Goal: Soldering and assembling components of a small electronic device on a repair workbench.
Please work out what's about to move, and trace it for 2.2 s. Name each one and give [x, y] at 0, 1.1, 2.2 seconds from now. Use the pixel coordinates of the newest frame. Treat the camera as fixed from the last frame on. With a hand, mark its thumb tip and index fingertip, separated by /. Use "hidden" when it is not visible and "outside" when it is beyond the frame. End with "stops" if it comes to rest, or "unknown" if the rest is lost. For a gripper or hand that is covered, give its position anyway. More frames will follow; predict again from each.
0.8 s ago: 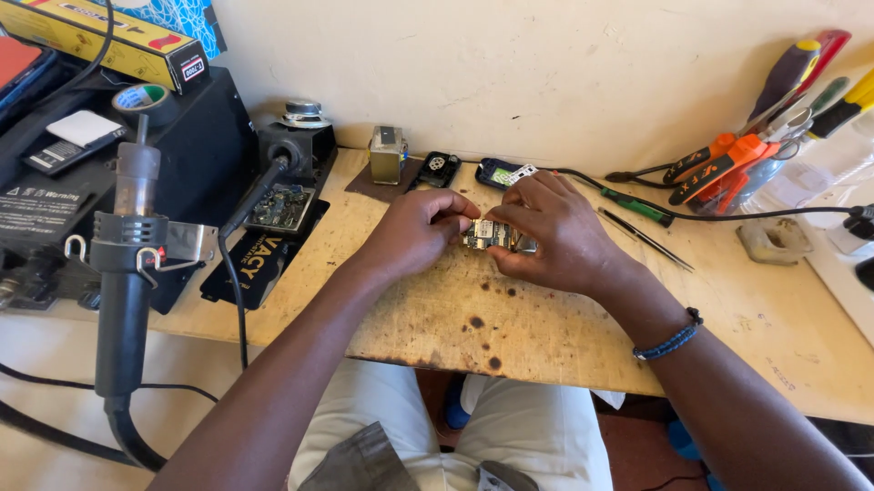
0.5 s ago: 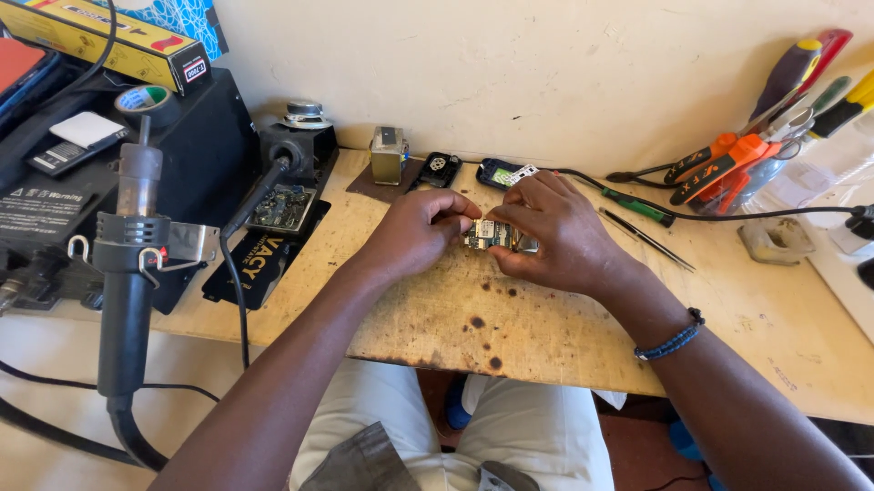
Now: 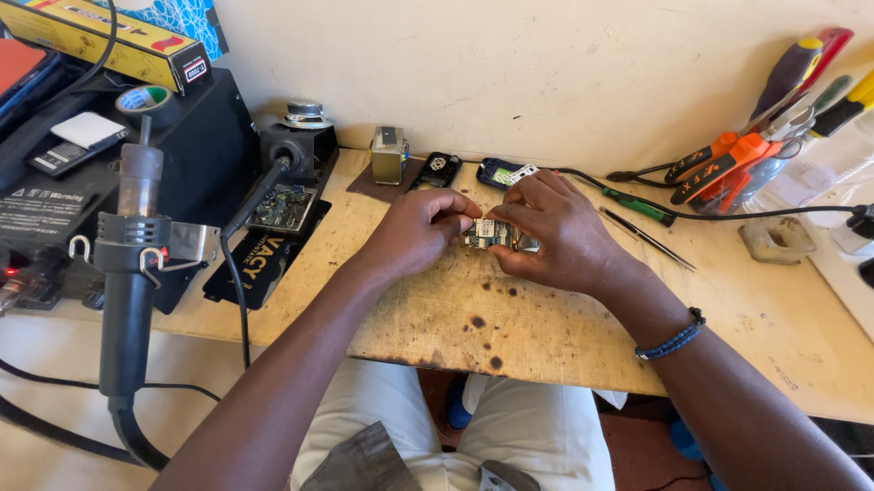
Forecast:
small phone circuit board: [497, 236] [499, 235] [488, 259]
right hand: [492, 243]/[494, 216] [492, 242]/[493, 215] [487, 266]/[469, 246]

